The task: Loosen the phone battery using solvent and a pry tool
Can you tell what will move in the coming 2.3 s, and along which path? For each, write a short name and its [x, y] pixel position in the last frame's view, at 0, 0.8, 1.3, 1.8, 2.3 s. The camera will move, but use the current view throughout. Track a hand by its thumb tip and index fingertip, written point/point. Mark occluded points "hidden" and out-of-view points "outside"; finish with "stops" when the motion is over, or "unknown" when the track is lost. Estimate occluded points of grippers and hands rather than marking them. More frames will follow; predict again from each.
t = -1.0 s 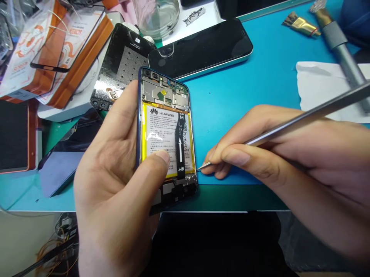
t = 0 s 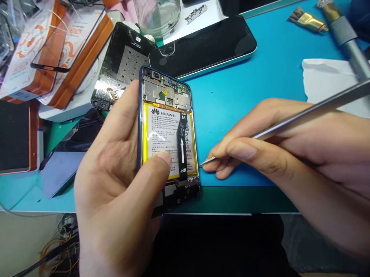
opened Huawei phone with exposed battery: [170, 139] [170, 140] [170, 144] [172, 143] [170, 149]
metal tweezers: [289, 122] [296, 117] [320, 102] hidden hidden
right hand: [224, 136]/[216, 160] [229, 131]/[219, 165] [225, 128]/[219, 169] [231, 124]/[225, 164] unknown

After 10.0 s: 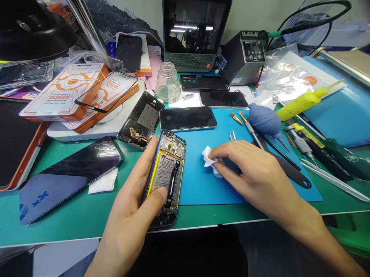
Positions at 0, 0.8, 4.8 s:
white cleaning wipe: [210, 160] [188, 166] hidden
left hand: [169, 176]/[155, 141] [167, 163]/[146, 132] unknown
right hand: [209, 159]/[207, 159] [195, 173]/[185, 166] unknown

